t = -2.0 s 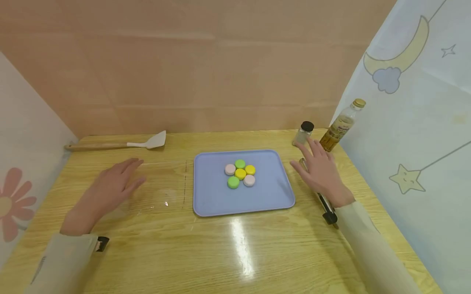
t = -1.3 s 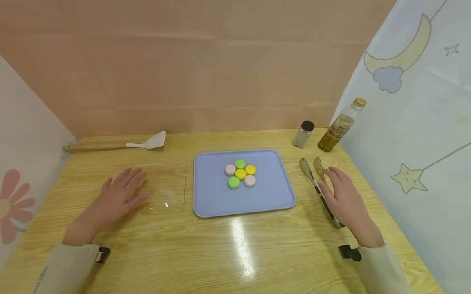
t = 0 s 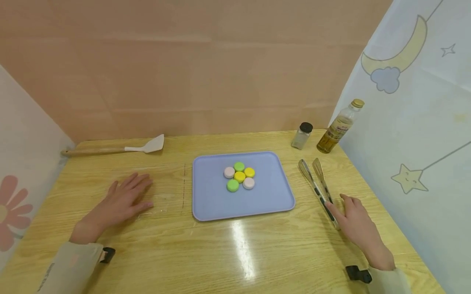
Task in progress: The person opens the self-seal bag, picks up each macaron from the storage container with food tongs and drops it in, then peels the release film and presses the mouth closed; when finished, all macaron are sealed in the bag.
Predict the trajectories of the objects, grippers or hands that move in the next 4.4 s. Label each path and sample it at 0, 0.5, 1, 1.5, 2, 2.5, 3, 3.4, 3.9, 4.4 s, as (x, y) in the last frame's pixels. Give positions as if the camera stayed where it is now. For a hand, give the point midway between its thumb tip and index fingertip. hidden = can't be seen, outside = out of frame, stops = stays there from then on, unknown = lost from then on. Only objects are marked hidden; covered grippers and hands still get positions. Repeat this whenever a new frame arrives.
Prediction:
metal food tongs: (321, 191) (321, 191) (321, 191) (321, 191) (321, 191) (321, 189) (321, 188) (315, 185) (300, 195) (289, 199)
right hand: (341, 202) (340, 202) (331, 202) (329, 202) (329, 198) (328, 199) (329, 198) (327, 197) (313, 206) (301, 209)

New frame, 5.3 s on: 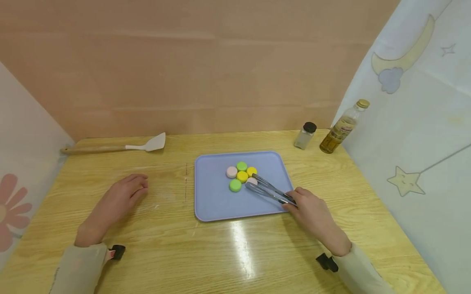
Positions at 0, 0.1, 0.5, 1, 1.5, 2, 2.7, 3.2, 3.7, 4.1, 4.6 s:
metal food tongs: (276, 194) (276, 194) (280, 195) (270, 192) (231, 183) (213, 181) (195, 183) (182, 184) (180, 185) (191, 183) (210, 179)
pink macaron: (252, 183) (252, 183) (255, 183) (241, 181) (204, 178) (187, 181) (170, 184) (157, 185) (152, 187) stops
right hand: (289, 205) (290, 205) (293, 206) (282, 202) (247, 192) (228, 188) (209, 188) (196, 189) (193, 191) (204, 189) (223, 186)

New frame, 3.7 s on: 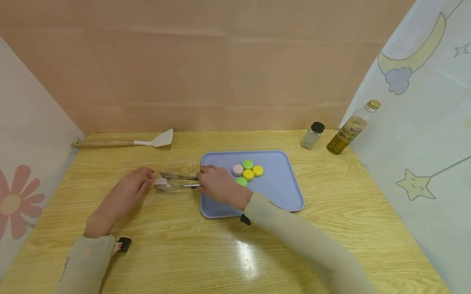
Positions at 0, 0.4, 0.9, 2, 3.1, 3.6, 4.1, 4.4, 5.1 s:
metal food tongs: (188, 182) (198, 180) (217, 177) (275, 195) (267, 194) (266, 193) (264, 190) (257, 187) (228, 178)
green macaron: (242, 181) (242, 181) (242, 181) (242, 181) (242, 181) (242, 182) (239, 180) (232, 177) (202, 173)
right hand: (200, 188) (211, 187) (230, 185) (289, 204) (280, 204) (278, 203) (277, 200) (270, 196) (241, 186)

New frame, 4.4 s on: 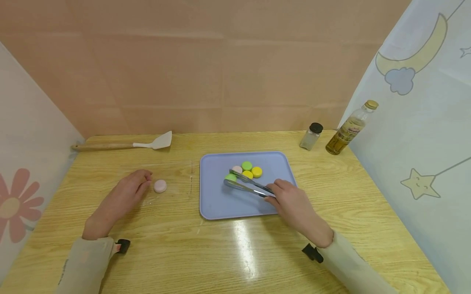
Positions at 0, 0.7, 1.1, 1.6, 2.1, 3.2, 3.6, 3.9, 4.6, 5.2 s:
metal food tongs: (256, 188) (227, 179) (216, 177) (205, 179) (196, 176) (189, 174) (209, 174) (226, 176) (280, 186) (293, 186)
green macaron: (230, 179) (200, 174) (190, 174) (181, 177) (172, 174) (162, 174) stops
right hand: (269, 197) (239, 187) (229, 184) (217, 185) (206, 182) (202, 180) (222, 181) (238, 184) (293, 196) (306, 196)

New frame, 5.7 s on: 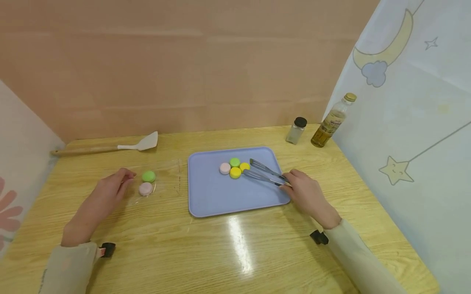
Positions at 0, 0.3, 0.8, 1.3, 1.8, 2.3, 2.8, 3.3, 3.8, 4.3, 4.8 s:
metal food tongs: (274, 177) (271, 175) (271, 176) (272, 173) (247, 170) (213, 171) (196, 176) (183, 185) (177, 187) stops
yellow macaron: (245, 167) (244, 167) (246, 168) (246, 164) (220, 163) (186, 168) (170, 177) (159, 188) (154, 192) (146, 194) (143, 196)
right hand: (286, 185) (282, 183) (282, 185) (283, 181) (260, 178) (226, 176) (209, 180) (199, 186) (193, 189) (187, 190) (190, 188)

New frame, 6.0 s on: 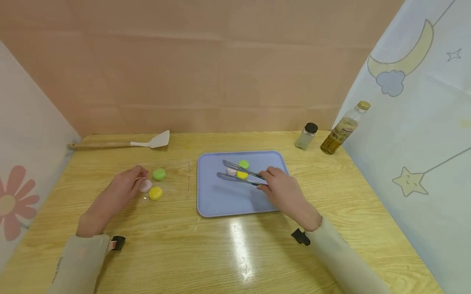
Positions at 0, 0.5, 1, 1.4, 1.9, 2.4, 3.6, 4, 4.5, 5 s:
metal food tongs: (250, 177) (274, 185) (268, 184) (266, 183) (270, 183) (257, 181) (198, 179) (189, 180) (183, 179) (192, 179)
yellow macaron: (242, 175) (242, 175) (242, 175) (242, 173) (245, 172) (232, 170) (174, 179) (164, 179) (159, 180) (158, 180)
right hand: (261, 184) (286, 194) (282, 194) (279, 193) (282, 192) (269, 189) (212, 184) (202, 184) (197, 184) (205, 183)

